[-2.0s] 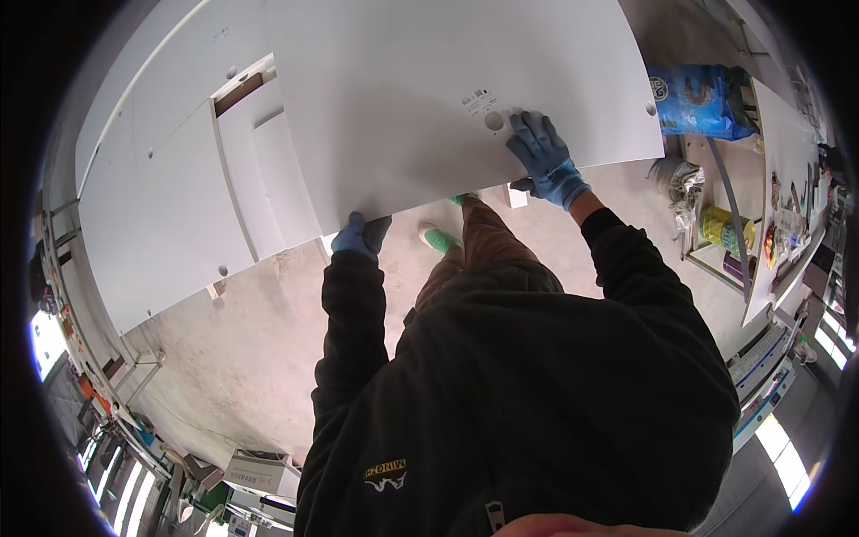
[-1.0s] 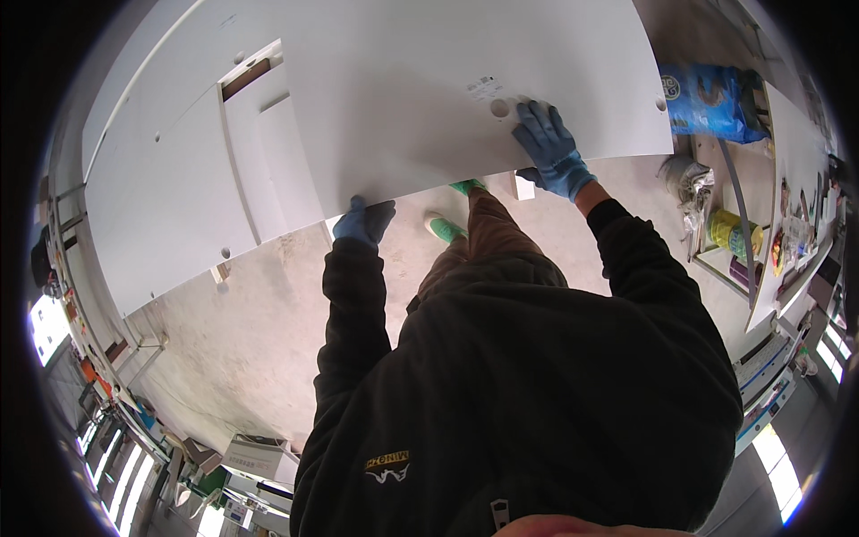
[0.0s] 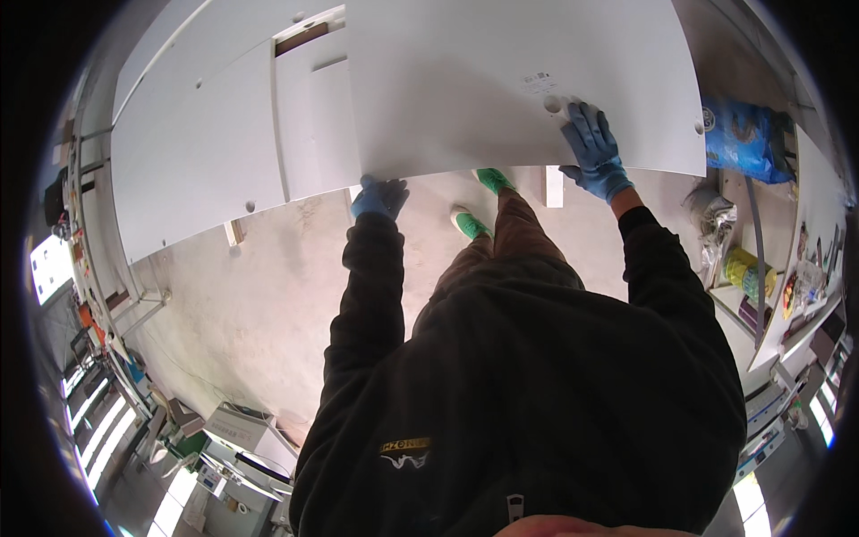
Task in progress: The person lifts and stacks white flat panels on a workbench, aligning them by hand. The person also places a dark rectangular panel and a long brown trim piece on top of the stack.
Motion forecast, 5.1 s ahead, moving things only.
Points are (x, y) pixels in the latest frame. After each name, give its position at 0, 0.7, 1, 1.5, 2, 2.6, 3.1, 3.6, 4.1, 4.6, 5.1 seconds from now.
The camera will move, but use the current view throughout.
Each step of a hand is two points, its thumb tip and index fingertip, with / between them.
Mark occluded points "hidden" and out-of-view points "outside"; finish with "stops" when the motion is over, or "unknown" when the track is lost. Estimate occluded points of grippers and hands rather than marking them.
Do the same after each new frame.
wide white panel: (521, 38) (548, 38) (629, 65) (600, 48) (584, 46) (571, 40) stops
left hand: (363, 175)/(386, 177) (356, 170)/(372, 174) (523, 159)/(500, 121) (549, 161)/(550, 124) (557, 159)/(557, 125) (541, 153)/(536, 116) (535, 151)/(531, 115) (558, 159)/(553, 121) (615, 112)/(588, 93) (589, 120)/(566, 110) (553, 103)/(543, 109)
right hand: (565, 166)/(565, 126) (560, 167)/(563, 126) (618, 168)/(635, 140) (690, 167)/(687, 160) (692, 169)/(692, 161) (644, 233)/(632, 237) (656, 212)/(649, 212) (680, 223)/(672, 224) (751, 173)/(740, 171) (722, 126)/(720, 129) (733, 142)/(725, 134)

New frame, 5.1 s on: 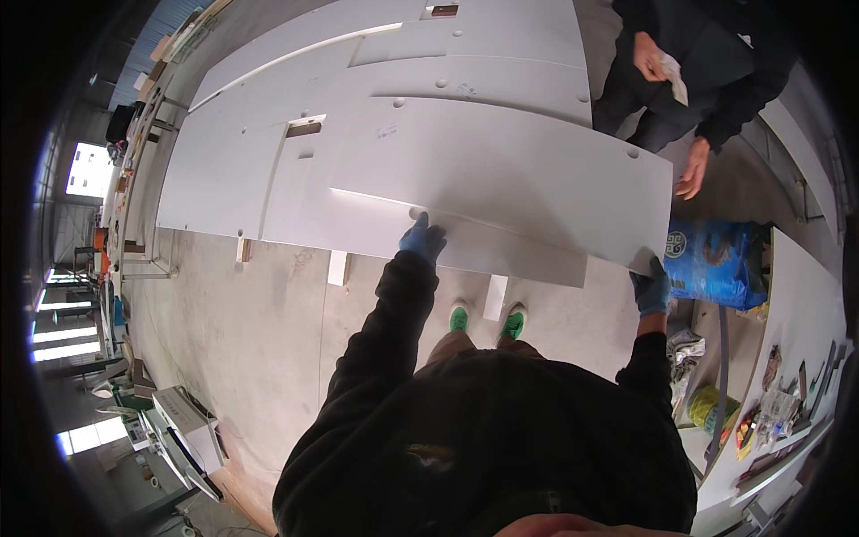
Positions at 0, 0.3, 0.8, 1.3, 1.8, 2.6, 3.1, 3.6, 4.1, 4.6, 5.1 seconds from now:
long white panel: (507, 172) (551, 196) (486, 250) (313, 305) (210, 306) (194, 225) (206, 204) (217, 204) (213, 203) (230, 201) (235, 200)
left hand: (423, 214)/(429, 220) (403, 192)/(426, 191) (377, 195)/(390, 194) (282, 265)/(294, 249) (217, 290)/(228, 277) (199, 230)/(208, 222) (214, 223)/(222, 219) (221, 227)/(231, 235) (217, 234)/(218, 242) (201, 216)/(196, 223) (206, 217)/(201, 226)
right hand: (653, 257)/(648, 249) (645, 288)/(640, 280) (610, 362)/(605, 352) (514, 395)/(517, 382) (366, 356)/(366, 344) (281, 245)/(285, 242) (292, 245)/(299, 247) (302, 246)/(303, 251) (309, 245)/(307, 251) stops

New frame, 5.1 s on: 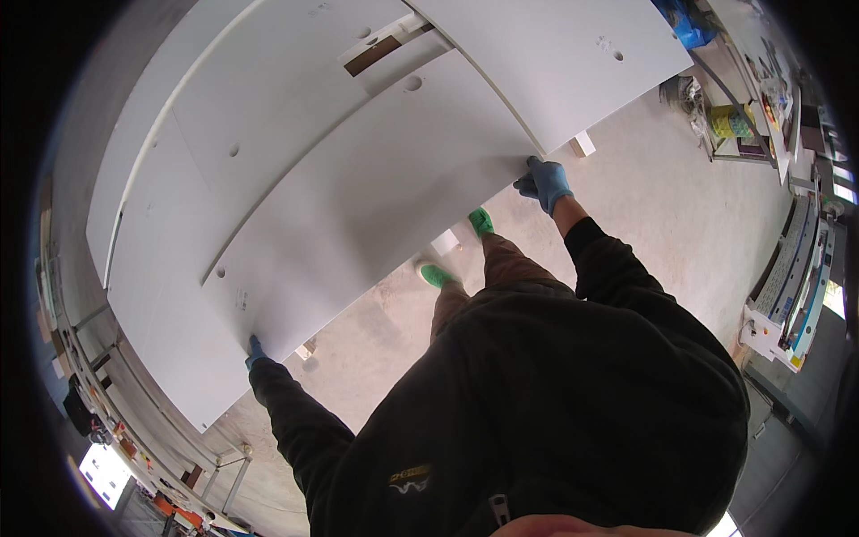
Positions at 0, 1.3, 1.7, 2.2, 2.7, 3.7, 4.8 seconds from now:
long white panel: (365, 195) (366, 191) (367, 188) (346, 201) (347, 196) (359, 207) (359, 207)
left hand: (259, 335)/(259, 355) (259, 334)/(260, 354) (257, 331)/(257, 352) (292, 303)/(288, 328) (295, 300)/(292, 324) (406, 119)/(385, 106) (516, 14)/(516, 14)
right hand: (528, 155)/(523, 169) (530, 150)/(526, 164) (530, 150)/(526, 166) (534, 145)/(533, 161) (536, 137)/(534, 154) (701, 159)/(683, 157) (703, 147)/(687, 149)

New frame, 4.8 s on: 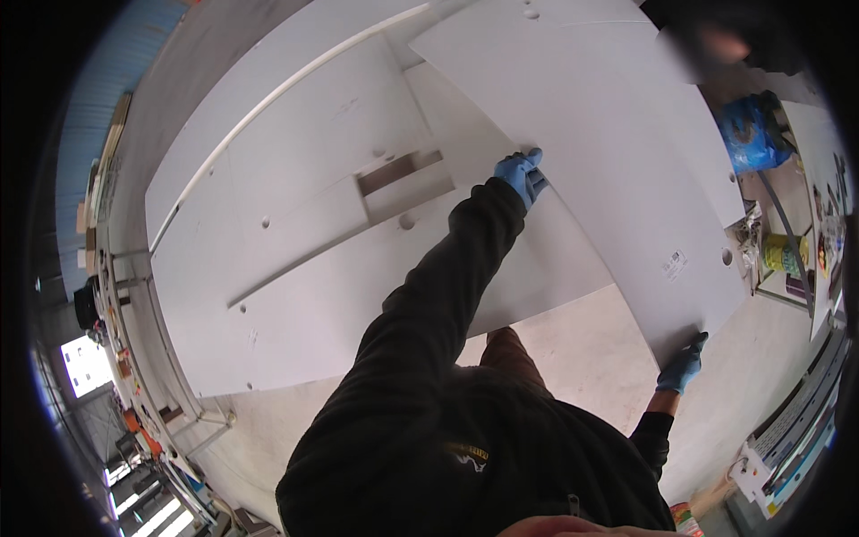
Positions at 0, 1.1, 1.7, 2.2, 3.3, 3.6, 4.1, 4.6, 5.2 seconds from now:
long white panel: (611, 154) (290, 210) (301, 204) (303, 200) (297, 211) (294, 215) (301, 205) stops
left hand: (534, 154)/(538, 151) (270, 261)/(275, 256) (275, 257)/(283, 252) (271, 264)/(280, 260) unknown
right hand: (705, 334)/(693, 326) (435, 135)/(453, 151) (423, 150)/(447, 156) (414, 137)/(418, 126) (413, 186)/(410, 160) (414, 187)/(410, 161) (415, 191)/(414, 164) (410, 194)/(411, 170) (414, 201)/(415, 172)

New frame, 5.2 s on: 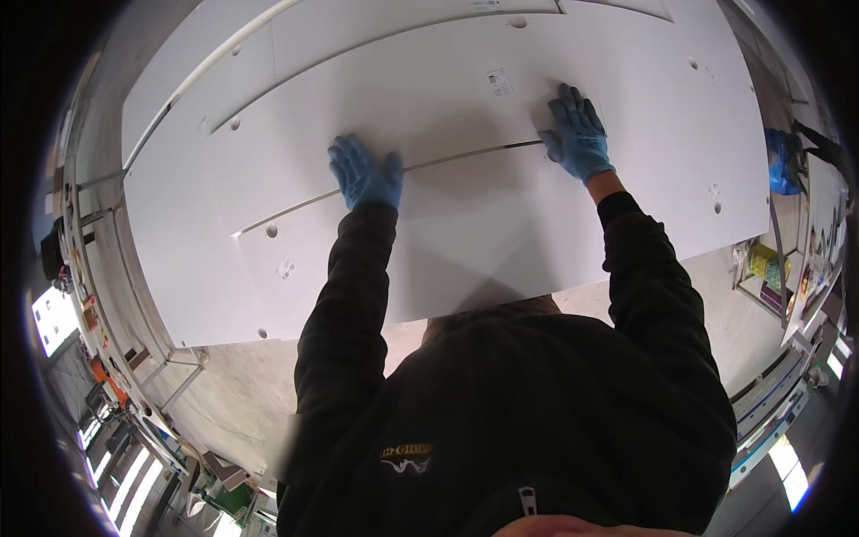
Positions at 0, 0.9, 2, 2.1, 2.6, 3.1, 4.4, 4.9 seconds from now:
left hand: (396, 155)/(350, 136) (398, 157)/(353, 138) (396, 168)/(347, 141) (398, 167)/(349, 140) (406, 170)/(361, 144) (399, 168)/(357, 144) (616, 285)/(617, 255) (681, 236)/(679, 209)
right hand: (547, 131)/(556, 102) (546, 129)/(557, 100) (544, 159)/(561, 132) (547, 160)/(563, 133) (542, 164)/(559, 136) (596, 223)/(606, 200) (654, 353)/(654, 351) (707, 292)/(705, 290)

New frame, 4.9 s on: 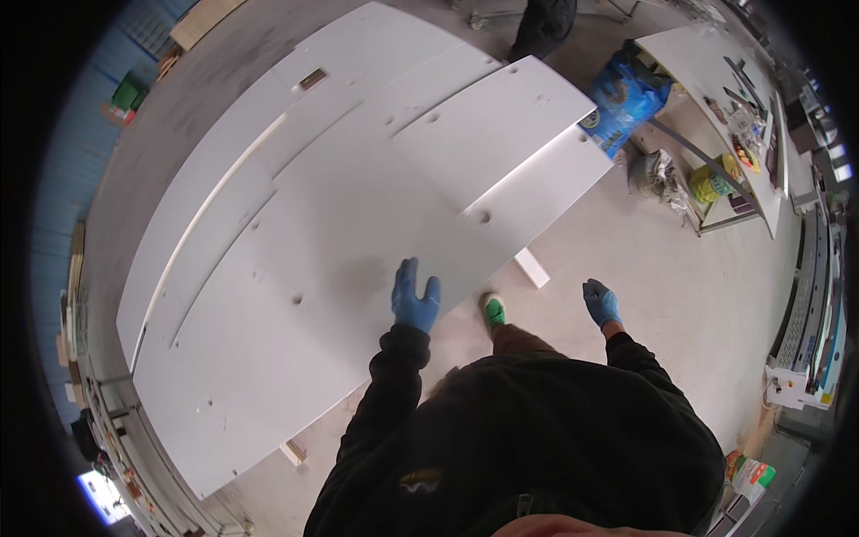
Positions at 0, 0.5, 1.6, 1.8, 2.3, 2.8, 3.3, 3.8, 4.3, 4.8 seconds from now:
short white panel: (493, 132) (493, 132) (504, 129) (509, 122) (530, 103) (607, 120) (681, 130) (666, 82) (608, 23) outside
left hand: (434, 279)/(414, 260) (435, 205)/(413, 198) (441, 189)/(405, 206) (440, 177)/(412, 198) (406, 165)/(410, 198) (436, 150)/(440, 173) (576, 115)/(547, 113) (578, 69)/(554, 68) (527, 33)/(517, 40) (477, 14)/(478, 28)
right hand: (588, 287)/(591, 285) (618, 164)/(622, 162) (561, 98)/(570, 112) (571, 86)/(570, 97) (617, 72)/(616, 83) (694, 129)/(693, 144) (730, 155)/(723, 166) (710, 102)/(706, 112) (657, 37)/(657, 46) outside

